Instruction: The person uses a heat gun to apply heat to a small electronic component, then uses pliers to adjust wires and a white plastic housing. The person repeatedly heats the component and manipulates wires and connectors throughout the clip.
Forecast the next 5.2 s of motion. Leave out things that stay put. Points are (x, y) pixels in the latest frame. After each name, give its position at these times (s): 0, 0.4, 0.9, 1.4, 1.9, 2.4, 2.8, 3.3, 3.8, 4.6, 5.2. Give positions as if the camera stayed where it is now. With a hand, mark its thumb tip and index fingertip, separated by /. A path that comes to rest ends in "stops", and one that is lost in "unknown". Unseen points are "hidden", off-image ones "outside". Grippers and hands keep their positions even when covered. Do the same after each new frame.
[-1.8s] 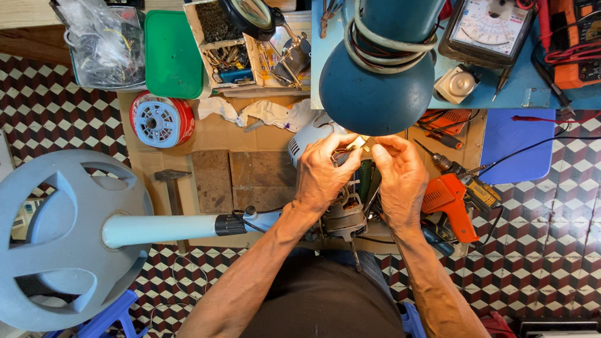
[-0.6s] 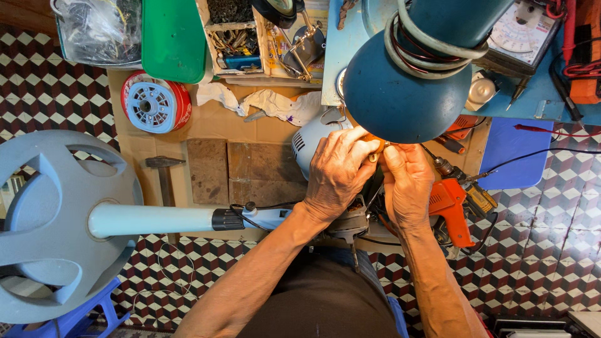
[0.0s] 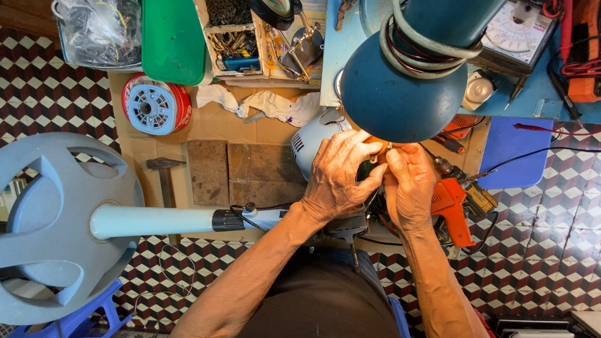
small round rotary switch with wires: (378, 147) (378, 146) (378, 147) (377, 146) (360, 138) (360, 140) (363, 140) (363, 138) (358, 135) (359, 136) (363, 137)
left hand: (380, 168)/(377, 146) (381, 168)/(382, 150) (380, 169)/(382, 152) (382, 168)/(381, 151) (352, 142)/(354, 124) (355, 152)/(357, 130) (354, 155)/(366, 136) (355, 152)/(359, 129) (347, 140)/(348, 120) (352, 138)/(353, 121) (351, 140)/(360, 126)
right hand: (392, 153)/(392, 138) (397, 154)/(394, 139) (397, 154)/(393, 138) (395, 154)/(389, 143) (367, 154)/(370, 145) (368, 154)/(368, 153) (373, 149)/(365, 165) (375, 139)/(379, 156) (370, 144)/(373, 144) (376, 146)/(372, 146) (389, 137)/(380, 139)

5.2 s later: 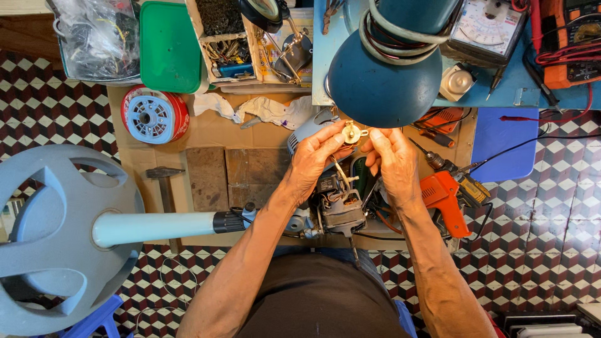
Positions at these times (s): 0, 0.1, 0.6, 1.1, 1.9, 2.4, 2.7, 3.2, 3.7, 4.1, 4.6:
small round rotary switch with wires: (351, 133) (352, 135) (349, 142) (349, 144) (364, 142) (361, 143) (359, 143) (356, 144) (361, 138) (369, 140) (358, 128)
stained white rag: (254, 109) (254, 109) (254, 109) (254, 109) (256, 112) (354, 136) (355, 142) (341, 130) (239, 108) stops
left hand: (340, 136)/(348, 124) (342, 137)/(350, 124) (342, 138)/(350, 129) (305, 118)/(308, 114) (300, 127)/(302, 114) (338, 146)/(334, 138) (349, 142)/(349, 126) (327, 132)/(334, 111) (319, 152)/(318, 141) (356, 151)/(351, 144) (358, 144)/(352, 140)
right hand: (375, 131)/(367, 135) (371, 135)/(366, 133) (366, 142)/(364, 143) (367, 146)/(365, 148) (380, 145)/(379, 150) (370, 148)/(369, 150) (367, 154)/(368, 152) (374, 146)/(373, 152) (380, 147)/(376, 153) (386, 139)/(379, 146) (377, 121)/(365, 126)

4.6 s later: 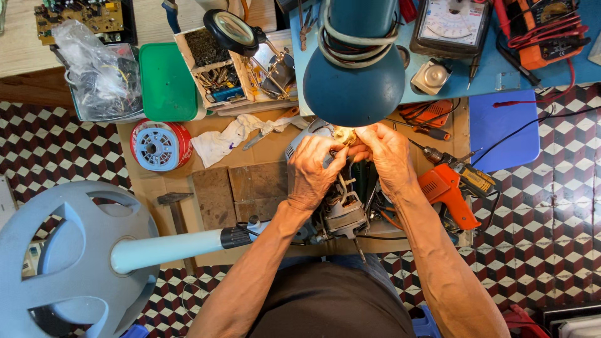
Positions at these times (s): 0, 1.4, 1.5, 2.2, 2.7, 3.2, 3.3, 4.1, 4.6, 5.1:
small round rotary switch with wires: (344, 135) (340, 136) (338, 136) (339, 136) (338, 138) (340, 138) (339, 138) (325, 134) (322, 137) (321, 138)
left hand: (345, 151)/(338, 147) (329, 133)/(330, 120) (329, 133)/(329, 122) (331, 135)/(330, 121) (330, 133)/(329, 124) (333, 133)/(328, 127) (331, 133)/(329, 126) (314, 134)/(327, 125) stops
right hand: (361, 127)/(352, 133) (353, 135)/(346, 130) (351, 137)/(344, 131) (353, 138)/(347, 134) (350, 140)/(345, 135) (353, 136)/(349, 138) (353, 137)/(347, 137) (357, 141)/(350, 135) stops

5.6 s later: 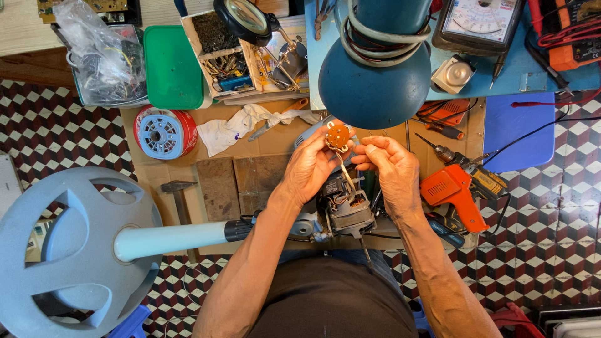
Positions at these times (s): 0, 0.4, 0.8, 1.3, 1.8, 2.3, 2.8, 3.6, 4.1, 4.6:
small round rotary switch with wires: (338, 135) (345, 140) (343, 140) (354, 134) (353, 135) (355, 133) (358, 141) (342, 137) (324, 143) (326, 142)
orange soldering gun: (449, 189) (449, 189) (449, 189) (449, 189) (449, 189) (449, 189) (452, 192) (511, 225) (421, 168) (398, 149)
left hand: (327, 132)/(338, 123) (329, 130)/(343, 126) (331, 130)/(344, 123) (345, 139)/(350, 124) (358, 146)/(354, 124) (351, 147)/(349, 123) (351, 138)/(362, 126) (328, 139)/(341, 134) (316, 151)/(321, 138) (318, 150)/(324, 136)
right hand: (372, 146)/(364, 140) (366, 143)/(362, 136) (356, 145)/(351, 140) (362, 136)/(359, 134) (362, 137)/(362, 128) (365, 138)/(366, 136) (457, 205)/(470, 198) (473, 229)/(488, 210) (375, 166)/(380, 154) (359, 148)/(368, 142)

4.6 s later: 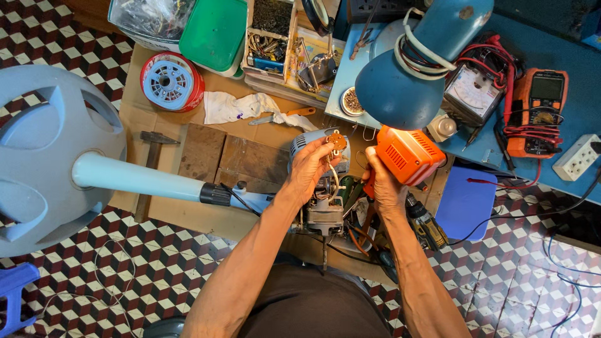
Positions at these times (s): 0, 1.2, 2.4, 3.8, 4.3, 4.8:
small round rotary switch with wires: (336, 142) (346, 139) (357, 145) stops
orange soldering gun: (408, 156) (412, 152) (416, 197) (422, 189) (419, 187) (417, 185)
left hand: (329, 144)/(334, 138) (338, 143)/(341, 139) (347, 142)/(355, 141) (348, 141)/(349, 142) (350, 143)/(350, 141) (351, 145)/(349, 142)
right hand: (370, 151)/(375, 151) (376, 147)/(380, 145) (374, 199)/(377, 195) (379, 192)/(382, 184) stops

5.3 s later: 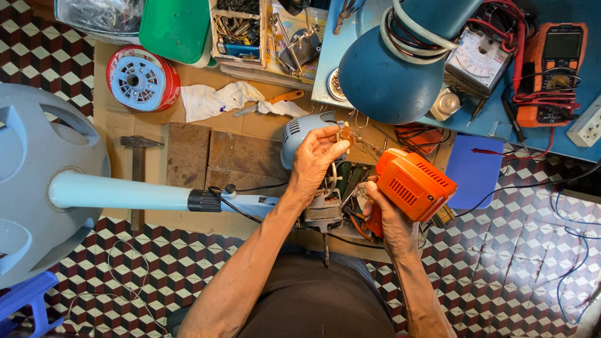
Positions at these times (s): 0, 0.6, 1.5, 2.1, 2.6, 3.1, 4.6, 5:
left hand: (344, 144)/(338, 128) (348, 149)/(339, 130) (345, 149)/(338, 129) (346, 150)/(338, 130) (346, 150)/(339, 130) (346, 149)/(339, 131) (327, 134)/(335, 132) (328, 133)/(334, 128)
right hand: (371, 188)/(376, 179) (368, 189)/(370, 186) (367, 190)/(371, 186) (368, 186)/(371, 181) (367, 187)/(371, 184) stops

